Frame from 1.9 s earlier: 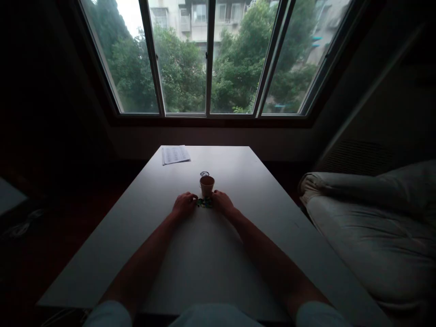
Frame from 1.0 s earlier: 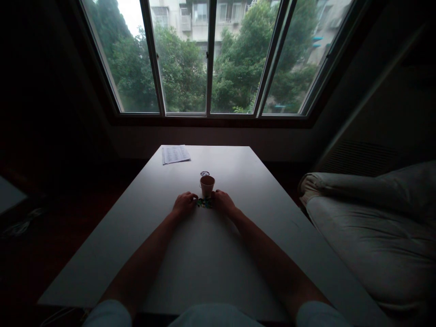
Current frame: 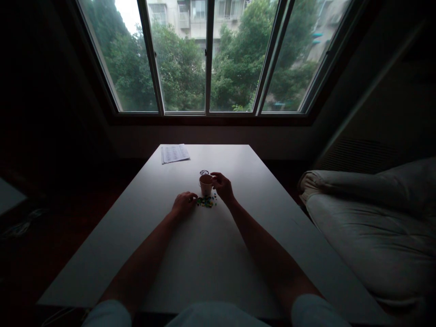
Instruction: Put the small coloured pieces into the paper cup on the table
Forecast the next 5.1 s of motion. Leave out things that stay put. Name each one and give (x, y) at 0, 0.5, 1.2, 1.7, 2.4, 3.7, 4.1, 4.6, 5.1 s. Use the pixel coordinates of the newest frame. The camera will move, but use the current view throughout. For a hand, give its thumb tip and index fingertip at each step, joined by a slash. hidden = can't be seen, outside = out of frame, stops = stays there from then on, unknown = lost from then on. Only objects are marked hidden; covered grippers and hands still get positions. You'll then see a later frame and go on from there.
small coloured piece: (215, 195) (215, 195) (215, 195) (214, 195) (215, 195) (215, 179) (210, 176) hidden hidden
right hand: (213, 180)/(211, 176) (220, 188)/(218, 188) (217, 194)/(216, 193) (216, 196)/(214, 194) (217, 194)/(214, 195) (217, 179)/(215, 179) (212, 179)/(210, 177) (221, 178)/(217, 177) (222, 188)/(220, 186)

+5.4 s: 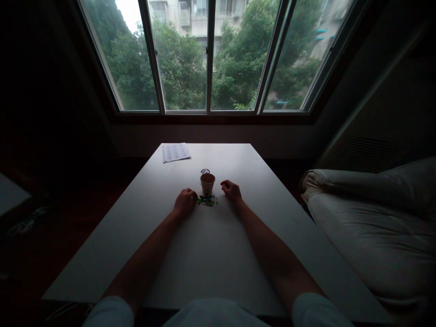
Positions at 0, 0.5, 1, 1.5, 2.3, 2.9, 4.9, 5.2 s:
small coloured piece: hidden (196, 197) (197, 196) (198, 190) (205, 172) hidden hidden hidden
left hand: (195, 198)/(198, 198) (195, 198)/(197, 200) (194, 197)/(197, 198) (197, 190)/(199, 191) (205, 176)/(207, 176) (200, 197)/(202, 194) (199, 200)/(201, 201) unknown
right hand: (224, 187)/(221, 185) (223, 187)/(220, 185) (223, 187)/(220, 185) (222, 188)/(219, 186) (223, 187)/(221, 186) (216, 197)/(212, 196) unknown

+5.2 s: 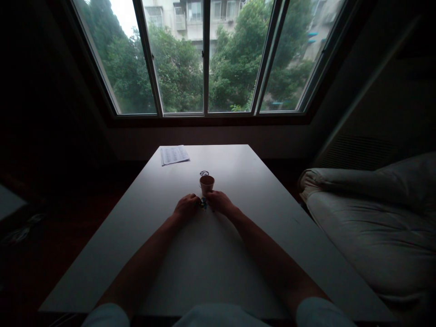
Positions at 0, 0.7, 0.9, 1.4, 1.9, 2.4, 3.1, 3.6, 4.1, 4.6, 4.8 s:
small coloured piece: (207, 197) (210, 178) hidden hidden hidden hidden hidden hidden hidden hidden hidden
small coloured piece: hidden hidden (200, 202) (199, 190) (205, 176) hidden hidden hidden hidden hidden hidden
right hand: (210, 201)/(208, 201) (212, 182)/(210, 179) (215, 181)/(213, 178) (224, 188)/(221, 187) (220, 190)/(218, 190) (219, 194)/(216, 194) (211, 200)/(210, 197) (213, 199)/(212, 198) (210, 202)/(212, 199) stops

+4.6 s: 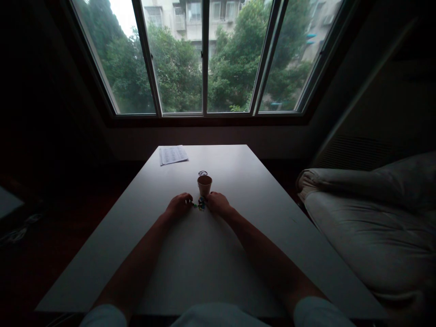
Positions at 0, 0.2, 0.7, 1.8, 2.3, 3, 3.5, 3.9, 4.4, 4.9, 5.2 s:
small coloured piece: hidden (191, 201) (192, 199) (202, 174) hidden hidden hidden hidden hidden hidden hidden
small coloured piece: hidden hidden hidden (208, 197) (209, 194) (214, 183) (214, 176) hidden hidden hidden hidden
left hand: (190, 204)/(193, 202) (190, 204)/(193, 202) (190, 203)/(194, 203) (202, 177)/(203, 176) (197, 182)/(198, 182) (195, 201)/(196, 199) (194, 204)/(197, 202) (193, 203)/(195, 202) (192, 202)/(195, 200) stops
right hand: (207, 202)/(208, 201) (210, 202)/(208, 201) (211, 206)/(208, 202) (211, 198)/(210, 198) (210, 197)/(209, 195) (216, 183)/(215, 182) (216, 178)/(213, 178) (213, 195)/(213, 194) stops

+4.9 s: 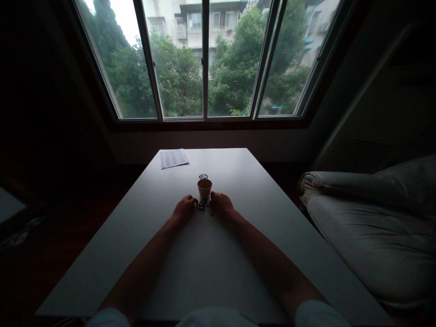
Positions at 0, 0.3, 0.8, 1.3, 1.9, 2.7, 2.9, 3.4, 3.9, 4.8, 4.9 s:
small coloured piece: (196, 203) (196, 199) (201, 183) (202, 181) hidden hidden hidden hidden hidden hidden hidden
small coloured piece: hidden hidden hidden (211, 199) (212, 196) (212, 183) (210, 184) hidden hidden hidden hidden
left hand: (194, 205)/(198, 204) (192, 203)/(198, 201) (201, 186)/(204, 185) (202, 184)/(204, 182) (195, 199)/(198, 197) (202, 209)/(204, 201) (203, 209)/(204, 201) (203, 211)/(205, 202) (202, 211)/(205, 204) (202, 205)/(204, 206) (202, 205)/(203, 206)
right hand: (214, 201)/(212, 199) (214, 201)/(212, 199) (213, 201)/(213, 200) (213, 201)/(212, 200) (214, 197)/(212, 197) (213, 181)/(212, 181) (212, 182)/(211, 182) (218, 183)/(216, 181) (221, 190)/(218, 188) stops

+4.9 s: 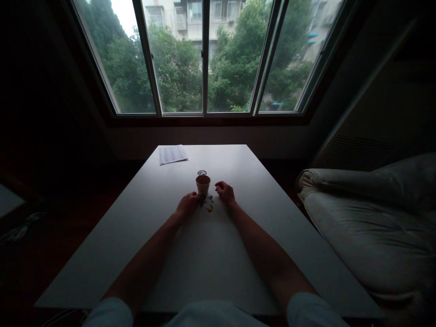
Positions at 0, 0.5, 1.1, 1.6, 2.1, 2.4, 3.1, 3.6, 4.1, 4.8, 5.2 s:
small coloured piece: hidden (199, 198) (199, 198) (200, 195) (204, 176) (205, 175) (205, 177) hidden hidden hidden hidden
left hand: (201, 201)/(202, 201) (199, 200)/(200, 202) (199, 200)/(199, 203) (199, 199)/(201, 200) (201, 179)/(203, 177) (203, 177)/(205, 177) (204, 179)/(204, 179) (192, 184)/(195, 182) (192, 191)/(193, 190) (199, 203)/(199, 199) (196, 202)/(197, 202)
right hand: (218, 188)/(215, 186) (218, 188)/(215, 186) (218, 188)/(215, 186) (218, 188)/(215, 186) (218, 188)/(215, 186) (218, 188)/(215, 186) (218, 188)/(215, 186) (211, 195)/(210, 194) stops

